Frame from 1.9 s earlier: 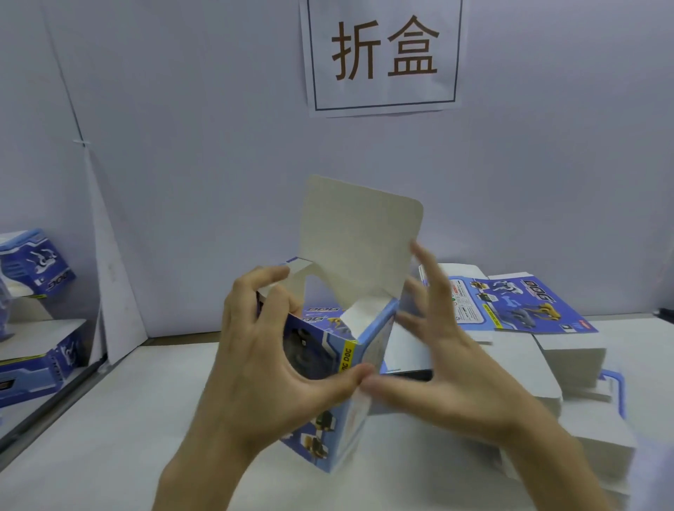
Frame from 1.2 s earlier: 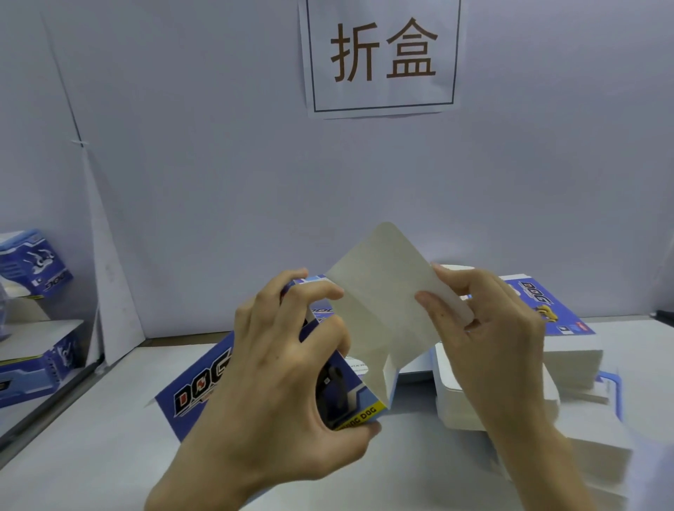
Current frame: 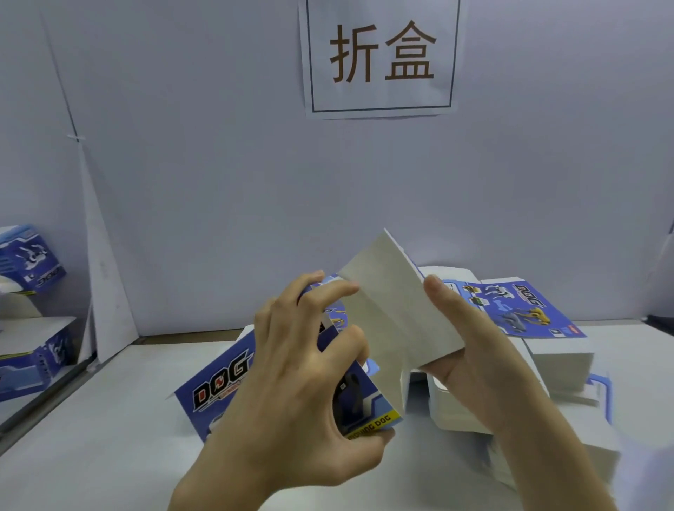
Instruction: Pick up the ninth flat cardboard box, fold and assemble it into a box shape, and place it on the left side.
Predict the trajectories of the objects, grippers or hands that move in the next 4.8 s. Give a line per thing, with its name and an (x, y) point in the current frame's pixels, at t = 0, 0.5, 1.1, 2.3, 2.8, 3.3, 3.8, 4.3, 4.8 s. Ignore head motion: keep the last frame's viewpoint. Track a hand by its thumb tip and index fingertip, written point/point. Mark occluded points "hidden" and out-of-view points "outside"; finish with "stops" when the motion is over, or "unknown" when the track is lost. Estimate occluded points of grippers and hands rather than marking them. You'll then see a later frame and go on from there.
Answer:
blue robot dog cardboard box: (311, 374) (305, 366) (294, 374) (376, 407) (359, 407) (343, 407) (348, 409) (339, 348) (334, 310)
left hand: (394, 429)/(359, 363) (399, 425)/(356, 351) (380, 396)/(332, 329) (313, 334)/(317, 269) unknown
right hand: (419, 287)/(387, 287) (391, 309)/(380, 253) (359, 350)/(335, 281) (437, 326)/(402, 312) unknown

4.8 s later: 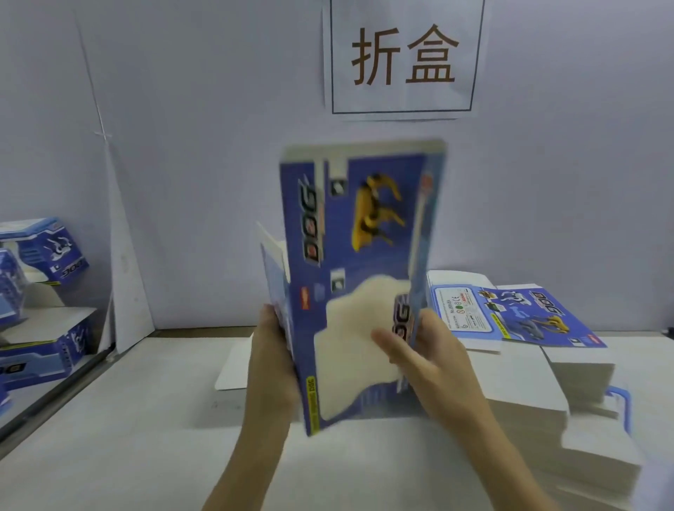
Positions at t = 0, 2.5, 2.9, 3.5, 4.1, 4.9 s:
blue robot dog cardboard box: (353, 311) (395, 296) (384, 289) (367, 277) (354, 275) (366, 294)
left hand: (273, 303)/(315, 311) (326, 306)/(346, 295) unknown
right hand: (369, 336)/(376, 324) (483, 287)/(457, 309) unknown

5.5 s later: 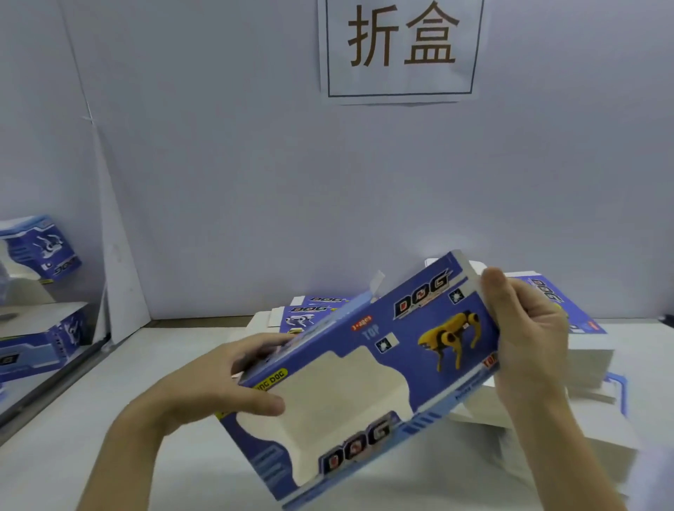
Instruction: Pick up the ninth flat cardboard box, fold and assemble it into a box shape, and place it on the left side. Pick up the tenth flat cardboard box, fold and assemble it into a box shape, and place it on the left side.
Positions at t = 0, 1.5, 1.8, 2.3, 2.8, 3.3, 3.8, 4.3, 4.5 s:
blue robot dog cardboard box: (353, 390) outside hidden hidden hidden hidden hidden hidden hidden
blue robot dog cardboard box: (321, 332) (316, 351) (311, 347) (324, 318) (324, 289) (335, 284) (346, 297) (343, 316) (349, 319)
left hand: (283, 417)/(300, 341) (137, 239)/(137, 226) (302, 379)/(315, 357) (279, 334)/(288, 327) (247, 286)/(244, 261) (267, 289)/(249, 251) (307, 296)/(308, 264) (302, 315)/(292, 299) (294, 308)/(298, 298)
right hand: (499, 264)/(474, 285) (327, 394)/(306, 360) (330, 403)/(310, 378) (368, 336)/(362, 303) (388, 297)/(399, 258) (385, 293)/(395, 265) (359, 315)/(362, 292) (386, 311)/(379, 305) (392, 309)/(378, 309)

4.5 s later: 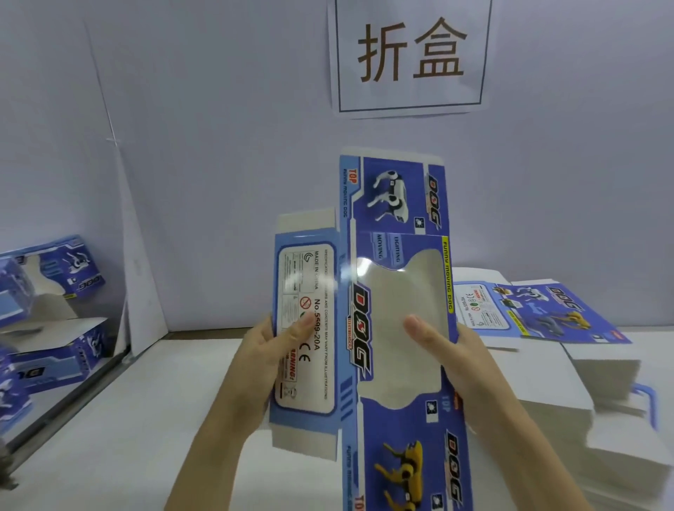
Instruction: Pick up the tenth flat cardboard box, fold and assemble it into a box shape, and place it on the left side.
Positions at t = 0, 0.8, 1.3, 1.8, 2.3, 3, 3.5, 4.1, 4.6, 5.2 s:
blue robot dog cardboard box: (369, 332) (369, 329) (331, 292) (387, 347) (381, 344) (388, 357) (373, 369) (381, 366) (380, 327) (362, 348)
left hand: (313, 321)/(316, 311) (316, 312)/(300, 295) (354, 301)/(326, 259) (351, 340)/(344, 305) (358, 371)/(333, 301) (354, 302)/(392, 319) (342, 336)/(353, 308) (340, 346)/(357, 307) (436, 339)/(367, 246) (428, 424)/(349, 247)
right hand: (411, 321)/(396, 321) (420, 310)/(409, 319) (353, 352)/(370, 275) (431, 307)/(423, 276) (412, 365)/(398, 311) (461, 286)/(422, 298) (412, 350)/(396, 300) (429, 358)/(401, 290) (435, 312)/(438, 305) (477, 277)/(494, 247)

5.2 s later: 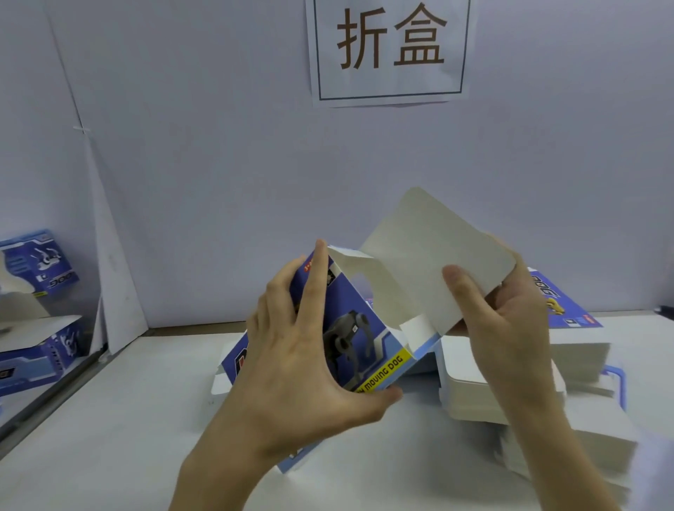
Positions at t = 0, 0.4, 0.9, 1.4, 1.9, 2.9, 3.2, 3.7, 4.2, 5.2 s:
blue robot dog cardboard box: (337, 337) (325, 346) (329, 330) (322, 332) (309, 331) (315, 333) (365, 391) (353, 403) (352, 403) hidden
left hand: (402, 411)/(321, 235) (386, 409)/(318, 234) (389, 401)/(341, 242) (382, 395)/(332, 238) (373, 393)/(333, 256) (376, 368)/(331, 246) (351, 327)/(315, 245) (304, 314)/(302, 303) (297, 306)/(297, 292) unknown
right hand: (452, 264)/(469, 234) (452, 272)/(456, 238) (473, 271)/(469, 242) (406, 322)/(392, 276) (371, 346)/(359, 265) (336, 366)/(343, 265) (395, 305)/(408, 277) (381, 310)/(394, 282) (385, 299)/(399, 281) unknown

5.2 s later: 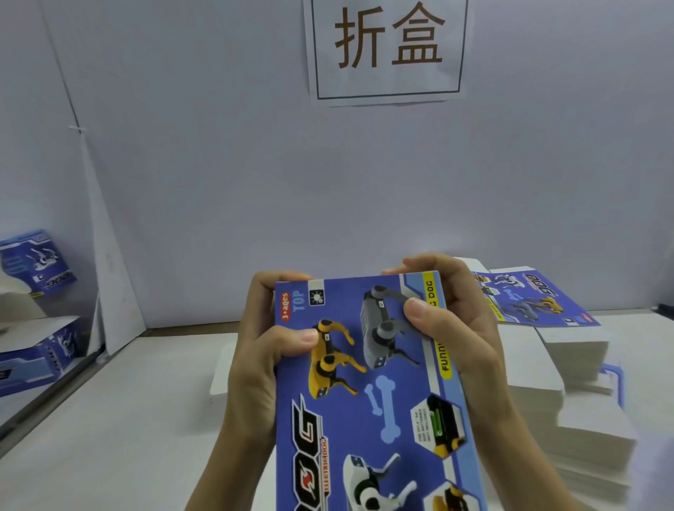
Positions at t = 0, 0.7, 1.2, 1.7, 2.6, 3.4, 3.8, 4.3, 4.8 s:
blue robot dog cardboard box: hidden hidden hidden (349, 278) (330, 273) (384, 310) (361, 290) (381, 284) (316, 275)

